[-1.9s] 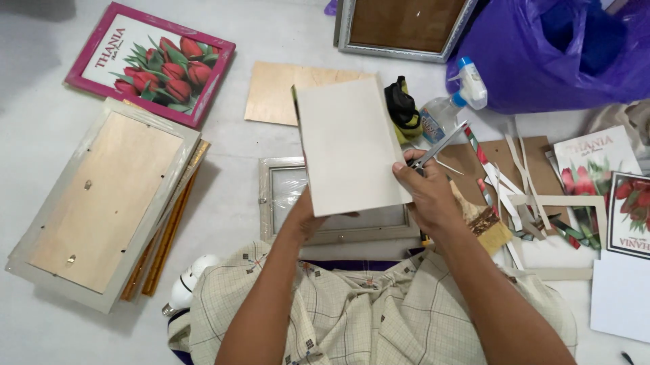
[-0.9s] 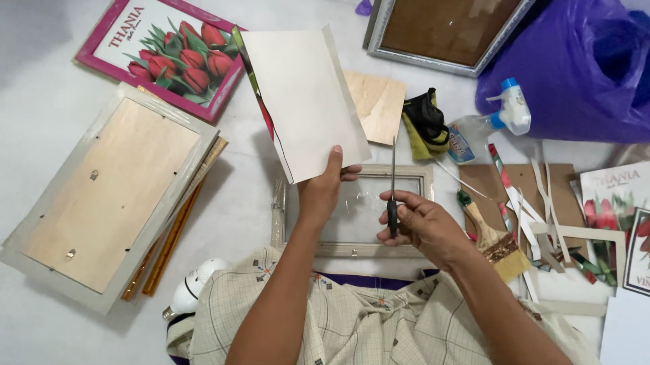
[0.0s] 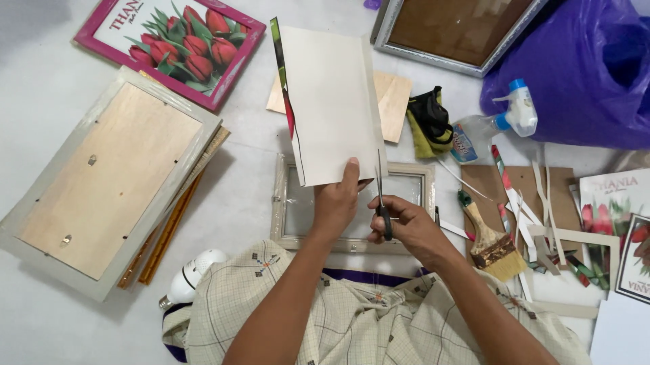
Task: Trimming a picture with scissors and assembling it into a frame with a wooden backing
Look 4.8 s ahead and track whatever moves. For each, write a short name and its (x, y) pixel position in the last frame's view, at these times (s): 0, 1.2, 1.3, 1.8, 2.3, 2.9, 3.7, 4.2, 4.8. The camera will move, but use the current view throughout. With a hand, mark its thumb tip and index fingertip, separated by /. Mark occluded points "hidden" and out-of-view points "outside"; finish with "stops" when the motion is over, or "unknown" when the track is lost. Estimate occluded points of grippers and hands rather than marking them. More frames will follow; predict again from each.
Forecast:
tulip picture sheet with white back: (330, 106) (335, 108) (335, 107) (347, 110) (320, 141) (326, 144) (337, 150) (337, 150) (342, 154)
left hand: (354, 163)/(356, 160) (358, 170)/(351, 154) (358, 169)/(351, 154) (367, 176)/(360, 160) (290, 147)/(298, 155) (303, 160)/(304, 155) (309, 164)/(312, 166) (313, 166)/(314, 168) (315, 168)/(315, 171)
right hand: (375, 220)/(372, 205) (375, 220)/(372, 206) (376, 220)/(373, 206) (382, 214)/(379, 200) (388, 228)/(383, 216) (385, 218)/(382, 195) (384, 213)/(382, 196) (384, 216)/(384, 214) (384, 214)/(383, 207)

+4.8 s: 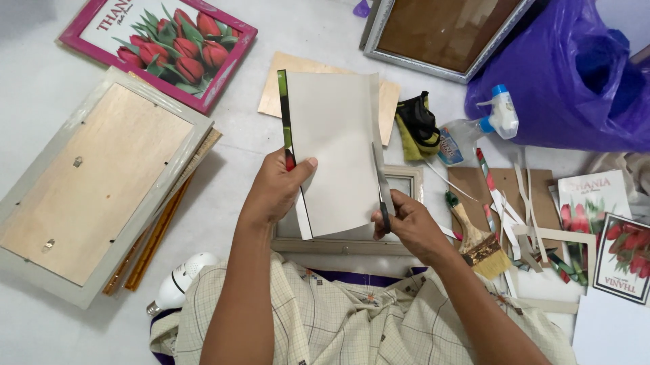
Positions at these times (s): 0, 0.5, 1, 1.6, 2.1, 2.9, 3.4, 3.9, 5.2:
tulip picture sheet with white back: (333, 153) (340, 159) (345, 165) (348, 171) (350, 174) (358, 184) (361, 189) (363, 195) (356, 185)
black-handled scissors: (381, 193) (385, 190) (389, 188) (391, 187) (393, 187) (401, 184) (407, 181) (412, 179) (572, 167)
left hand: (307, 168)/(307, 171) (314, 171)/(316, 173) (318, 177)/(321, 180) (320, 182)/(326, 182) (321, 185)/(327, 183) (325, 189)/(332, 189) (331, 193)/(341, 191) (336, 198)/(344, 195) (334, 188)/(334, 166)
right hand: (375, 214)/(373, 206) (377, 208)/(373, 203) (384, 205)/(379, 203) (386, 204)/(385, 204) (384, 205)/(384, 202) (393, 197)/(389, 192) (397, 193)/(394, 186) (404, 189)/(400, 183) (537, 179)/(582, 168)

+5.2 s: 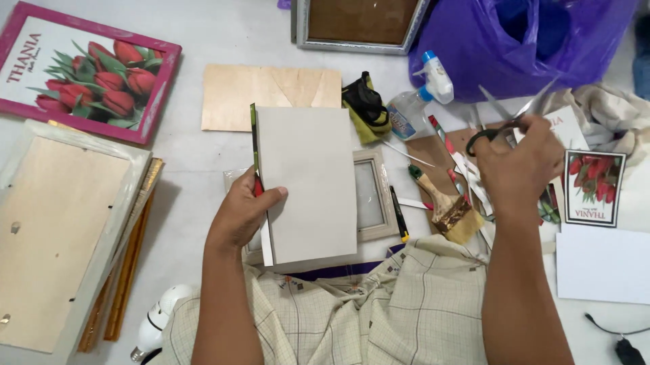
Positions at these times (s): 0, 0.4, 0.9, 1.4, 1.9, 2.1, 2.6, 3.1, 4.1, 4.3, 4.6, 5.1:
tulip picture sheet with white back: (307, 185) (324, 215) (316, 241) (305, 161) (278, 177) (277, 199) (322, 226) (407, 185) (240, 127) (231, 137) (252, 136) (255, 139)
black-handled scissors: (511, 122) (443, 145) (388, 139) (372, 174) (343, 193) (341, 205) (394, 220) (444, 134) (350, 211) (334, 219) (340, 214) (345, 216)
left hand: (282, 194)/(281, 170) (300, 210)/(292, 214) (299, 216)/(293, 215) (295, 198)/(292, 178) (265, 227)/(260, 206) (276, 250)/(264, 226) (381, 289)/(358, 262) (386, 266)/(384, 259) (288, 186)/(294, 179) (282, 184)/(291, 181) (297, 187)/(300, 185) (294, 193)/(303, 188)
right hand: (481, 140)/(521, 120) (413, 155)/(440, 130) (376, 176)/(387, 142) (354, 196)/(371, 178) (346, 218)/(349, 192) (347, 225)/(351, 199) (381, 247)/(396, 220) (417, 166)/(438, 138) (346, 224)/(341, 216) (332, 238)/(328, 228) (335, 228)/(331, 219) (339, 235)/(336, 222)

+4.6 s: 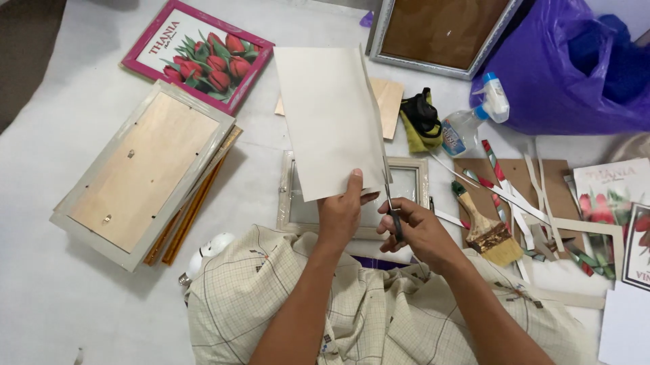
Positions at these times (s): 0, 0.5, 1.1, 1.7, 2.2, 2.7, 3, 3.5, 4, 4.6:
tulip picture sheet with white back: (331, 122) (331, 127) (389, 153) (358, 181) (357, 195) (357, 194) (356, 192) (355, 190) (362, 189) (364, 192)
black-handled scissors: (391, 206) (396, 208) (459, 160) (412, 161) (406, 173) (405, 165) (406, 172) (399, 184) (395, 184) (394, 186)
left hand: (359, 170)/(361, 171) (354, 179)/(361, 178) (385, 206)/(386, 194) (374, 221)/(338, 214) (389, 251)/(359, 217) (387, 255)/(364, 215) (381, 255)/(360, 215) (379, 250)/(360, 213) (354, 202)/(343, 182) (351, 190)/(329, 166)
right hand: (385, 217)/(381, 211) (387, 222)/(385, 213) (424, 179)/(449, 160) (402, 183)/(422, 158) (404, 191)/(412, 169) (401, 186)/(413, 164) (399, 193)/(413, 174) (396, 206)/(404, 185) (376, 200)/(396, 185) (375, 197)/(394, 184)

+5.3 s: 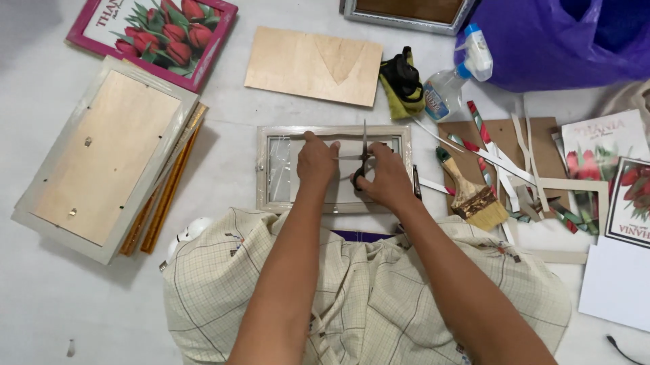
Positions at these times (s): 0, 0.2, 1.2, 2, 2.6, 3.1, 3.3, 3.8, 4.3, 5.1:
tulip picture sheet with white back: (347, 167) (344, 165) (343, 170) (343, 168) (343, 171) (351, 169) (357, 155) (371, 140) (376, 125) (344, 93)
black-handled scissors: (365, 156) (364, 157) (370, 149) (357, 152) (443, 112) (460, 140) (461, 141) (460, 141) (455, 130) (516, 99)
left hand: (335, 144)/(313, 143) (332, 152)/(314, 140) (330, 163)/(300, 142) (336, 163)/(316, 140) (330, 150)/(324, 124) (328, 138)/(328, 139) (335, 139)/(341, 139) (355, 184)/(367, 183) (382, 198)/(373, 189) (345, 165)/(356, 162)
right hand: (357, 176)/(368, 148) (358, 178)/(369, 149) (359, 170)/(374, 147) (345, 172)/(361, 150) (410, 118)/(431, 112) (440, 145)/(448, 145) (442, 139)/(448, 146) (446, 136)/(444, 138) (437, 145)/(445, 119) (507, 110)/(504, 100)

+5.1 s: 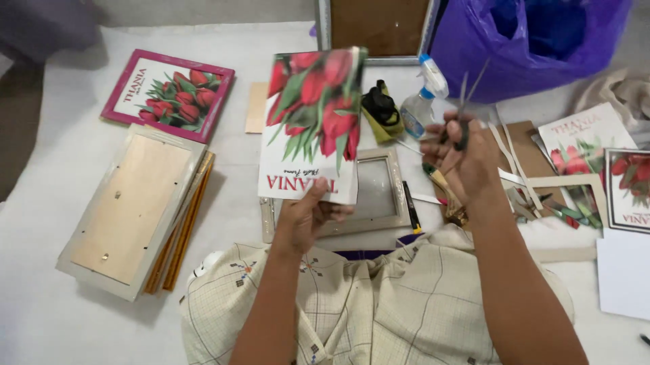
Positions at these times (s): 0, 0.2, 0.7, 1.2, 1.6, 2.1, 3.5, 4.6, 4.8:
tulip picture sheet with white back: (313, 127) (274, 129) (267, 130) (282, 127) (282, 126) (279, 125) (276, 159) (307, 198) (314, 212)
black-handled scissors: (461, 112) (379, 180) (342, 212) (347, 201) (348, 199) (348, 198) (374, 213) (398, 216) (394, 220)
left hand: (321, 183)/(333, 181) (300, 171)/(308, 167) (293, 171)/(300, 155) (301, 170)/(325, 164) (303, 168)/(331, 164) (302, 169)/(327, 159) (271, 178)/(247, 151) (250, 211)/(247, 199) (275, 202)/(274, 184)
right hand: (455, 121)/(452, 114) (385, 188)/(369, 176) (343, 235)/(333, 221) (346, 223)/(338, 208) (347, 223)/(338, 209) (347, 223)/(341, 208) (381, 238)/(372, 225) (409, 238)/(397, 221) (405, 242)/(394, 227)

